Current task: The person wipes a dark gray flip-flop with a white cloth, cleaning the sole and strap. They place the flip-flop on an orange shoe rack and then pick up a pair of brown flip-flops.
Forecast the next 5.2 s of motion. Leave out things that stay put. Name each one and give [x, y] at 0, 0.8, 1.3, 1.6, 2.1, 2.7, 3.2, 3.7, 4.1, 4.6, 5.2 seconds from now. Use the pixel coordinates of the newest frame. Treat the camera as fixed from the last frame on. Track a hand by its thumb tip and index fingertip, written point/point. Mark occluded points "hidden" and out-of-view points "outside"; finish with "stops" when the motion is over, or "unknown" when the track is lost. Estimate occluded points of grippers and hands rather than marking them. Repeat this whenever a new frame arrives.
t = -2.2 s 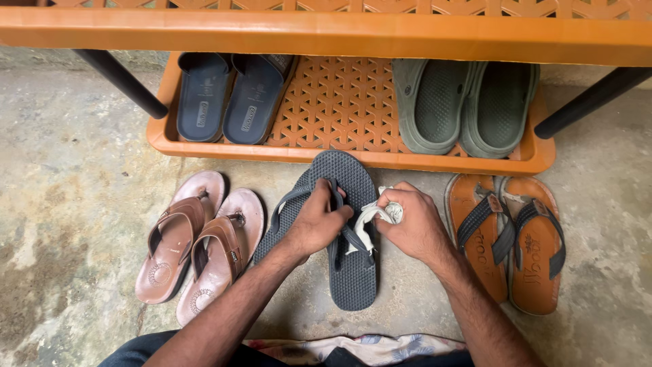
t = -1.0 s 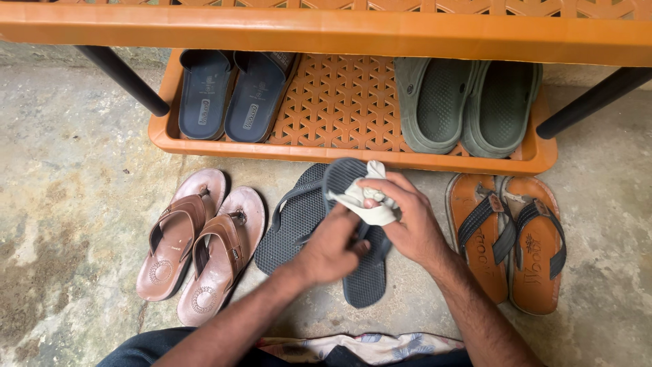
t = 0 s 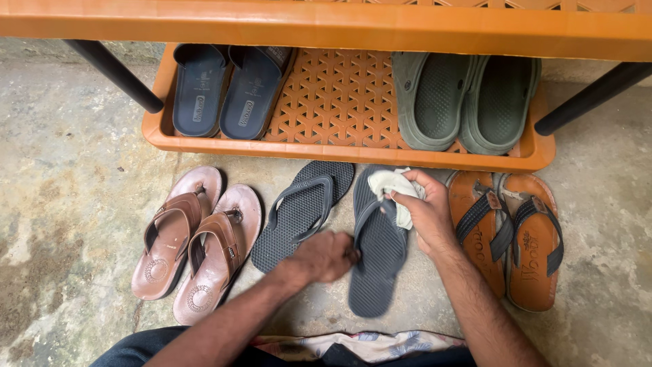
dark gray flip-flop: [379, 242] [344, 240] [349, 238] [344, 243] [349, 238] [358, 245] [356, 260] [349, 210] [348, 201] [356, 174] [372, 125]
white cloth: [395, 190] [390, 215] [367, 218] [381, 218] [404, 231] [405, 242] [432, 244] [406, 245] [388, 243] [369, 251] [392, 198]
left hand: [361, 253]/[352, 261] [352, 269]/[346, 220] [343, 254]/[351, 244] [343, 256]/[349, 245] [347, 258]/[344, 247] [353, 283]/[353, 215] [368, 260]/[346, 229] [365, 212]/[326, 199] [366, 195]/[327, 183] [327, 166]/[322, 139] [360, 215]/[362, 180]
right hand: [391, 193]/[390, 181] [388, 214]/[380, 209] [360, 227]/[352, 215] [382, 221]/[375, 216] [406, 230]/[408, 222] [403, 254]/[405, 240] [439, 255]/[425, 218] [414, 256]/[395, 238] [376, 260]/[364, 223] [365, 272]/[349, 216] [389, 203]/[392, 170]

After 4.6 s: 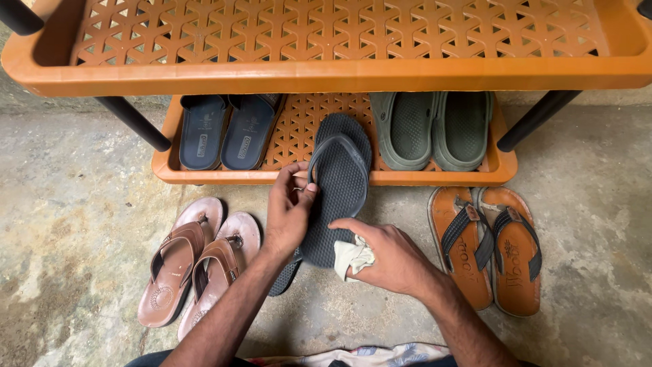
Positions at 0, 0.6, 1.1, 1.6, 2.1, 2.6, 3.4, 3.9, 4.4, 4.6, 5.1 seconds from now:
dark gray flip-flop: [336, 191] [347, 151] [346, 125] [349, 124] [357, 126] stops
dark gray flip-flop: [286, 270] [286, 270] [286, 270] [286, 270] [286, 270] [286, 270] [333, 271] [350, 212] [350, 229] [348, 223] [346, 221]
white cloth: [352, 256] [371, 212] [374, 212] [368, 218] [363, 225] [362, 227] [373, 237] [391, 219] [390, 212] [387, 201] [349, 243]
left hand: [314, 187]/[309, 165] [343, 226]/[343, 196] [340, 174]/[325, 134] [354, 165]/[327, 129] [350, 167]/[338, 120] [315, 168]/[314, 159] [326, 259]/[316, 260] [342, 245]/[339, 239] [338, 233]/[334, 230] [335, 232]/[327, 228] [336, 232]/[327, 230]
right hand: [349, 275]/[334, 228] [369, 216]/[369, 188] [376, 214]/[370, 189] [370, 222]/[362, 203] [362, 227]/[355, 214] [361, 227]/[357, 212] [368, 218]/[367, 218] [378, 212]/[382, 206] [383, 210]/[386, 194] [388, 204]/[392, 192] [348, 267]/[340, 260]

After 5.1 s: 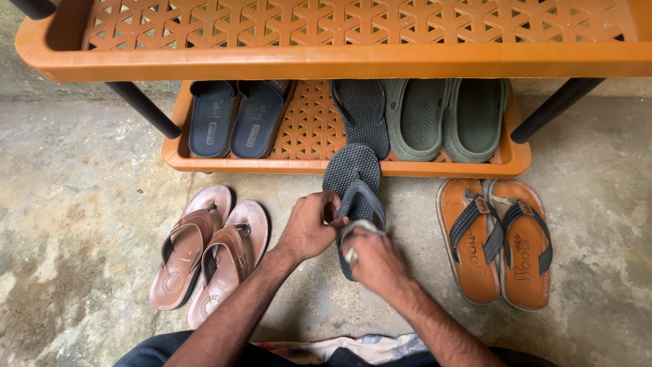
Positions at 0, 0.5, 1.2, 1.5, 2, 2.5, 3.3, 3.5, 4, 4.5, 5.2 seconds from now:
dark gray flip-flop: [354, 212] [350, 215] [338, 213] [341, 213] [342, 215] [327, 255] [315, 257] [312, 259] [305, 261] stops
white cloth: [358, 234] [362, 237] [383, 208] [388, 221] [380, 221] [397, 218] [363, 219] [364, 220] [352, 223] [360, 207] [360, 223]
left hand: [344, 223]/[335, 221] [340, 211]/[337, 210] [355, 205]/[357, 189] [364, 216]/[341, 186] [368, 226]/[355, 196] [351, 249]/[345, 237] [356, 257]/[355, 246] [358, 257]/[357, 246] [358, 258]/[359, 246] [360, 259]/[358, 248] [362, 259]/[353, 250]
right hand: [356, 259]/[348, 251] [362, 238]/[362, 234] [378, 204]/[380, 194] [383, 218]/[383, 210] [375, 220]/[374, 211] [398, 221]/[395, 212] [364, 229]/[360, 217] [359, 231]/[370, 228] [370, 215]/[353, 216] [368, 208]/[361, 206] [359, 230]/[364, 224]

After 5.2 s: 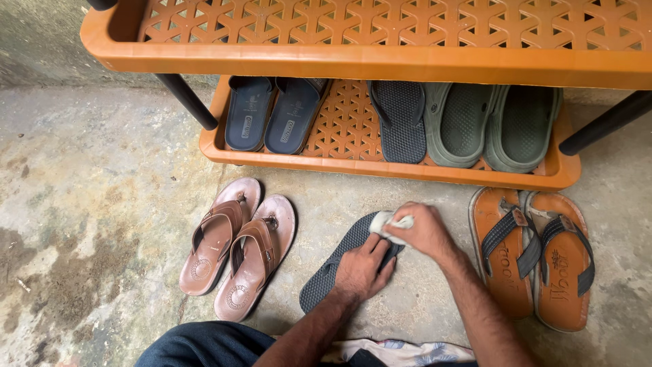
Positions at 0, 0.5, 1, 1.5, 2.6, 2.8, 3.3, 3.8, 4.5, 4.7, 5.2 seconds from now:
dark gray flip-flop: [348, 261] [351, 257] [349, 257] [346, 257] [359, 258] [379, 244] [381, 244] [383, 238] [383, 238] [386, 240] [385, 256]
white cloth: [390, 224] [416, 246] [400, 235] [388, 228] [405, 225] [416, 206] [378, 262] [379, 240] [395, 275] [389, 265] [397, 225]
left hand: [391, 262]/[382, 251] [373, 235]/[372, 228] [368, 232]/[368, 227] [369, 230]/[369, 226] [376, 227]/[371, 225] [370, 220]/[370, 212] [364, 223]/[364, 225] [369, 221]/[366, 228] [369, 221]/[366, 228] [370, 222]/[365, 230] [376, 240]/[383, 218]
right hand: [389, 231]/[394, 226] [415, 248]/[407, 238] [399, 236]/[395, 230] [380, 241]/[381, 219] [406, 226]/[403, 221] [414, 206]/[414, 183] [389, 293]/[384, 284] [380, 271]/[378, 250] [407, 296]/[399, 287] [396, 271]/[390, 263] [398, 239]/[390, 227]

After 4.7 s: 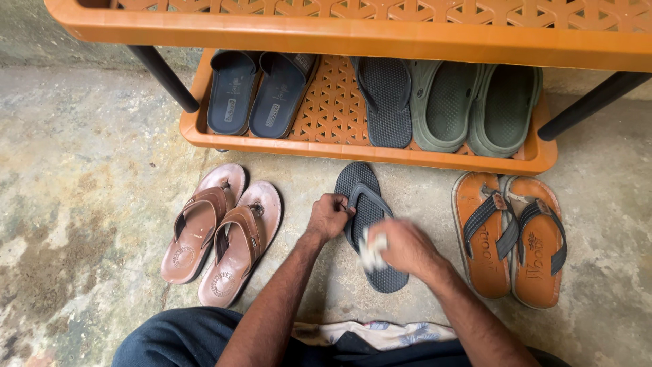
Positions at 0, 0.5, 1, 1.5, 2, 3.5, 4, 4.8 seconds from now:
dark gray flip-flop: [369, 226] [368, 242] [368, 247] [368, 249] [371, 250] [373, 247] [370, 247] [375, 253]
white cloth: [372, 251] [380, 211] [394, 231] [387, 235] [400, 217] [399, 220] [373, 214] [383, 198]
left hand: [354, 209]/[349, 216] [359, 226]/[366, 205] [361, 208]/[364, 219] [367, 210]/[356, 209] [403, 251]/[365, 214] [373, 232]/[368, 197] [376, 246]/[358, 209] [346, 220]/[357, 199]
right hand: [379, 257]/[373, 249] [381, 225]/[374, 213] [385, 235]/[383, 226] [379, 229]/[379, 229] [397, 214]/[392, 207] [393, 228]/[394, 220] [368, 214]/[365, 200] [388, 199]/[389, 178]

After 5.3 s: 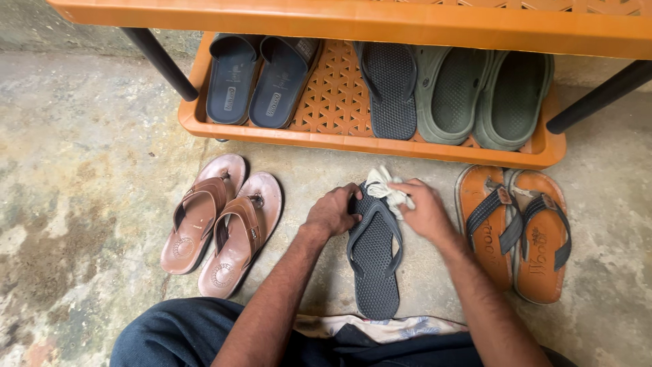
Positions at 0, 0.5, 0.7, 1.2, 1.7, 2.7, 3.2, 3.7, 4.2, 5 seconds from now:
dark gray flip-flop: [374, 249] [372, 249] [372, 249] [373, 249] [372, 247] [358, 224] stops
white cloth: [388, 190] [400, 195] [395, 187] [402, 213] [362, 242] [379, 275] [378, 277] [346, 253] [345, 262] [384, 301]
left hand: [360, 220]/[357, 200] [389, 190]/[392, 184] [379, 187]/[387, 176] [381, 206]/[381, 190] [356, 222]/[368, 203] [338, 219]/[353, 173] [364, 243]/[363, 177] [355, 229]/[357, 179] [358, 239]/[355, 178] [347, 239]/[354, 171]
right hand: [397, 204]/[389, 182] [401, 200]/[391, 181] [400, 192]/[394, 178] [394, 213]/[393, 205] [368, 249]/[362, 240] [395, 274]/[370, 278] [394, 274]/[371, 278] [356, 259]/[343, 256] [360, 266]/[344, 258] [383, 301]/[370, 288]

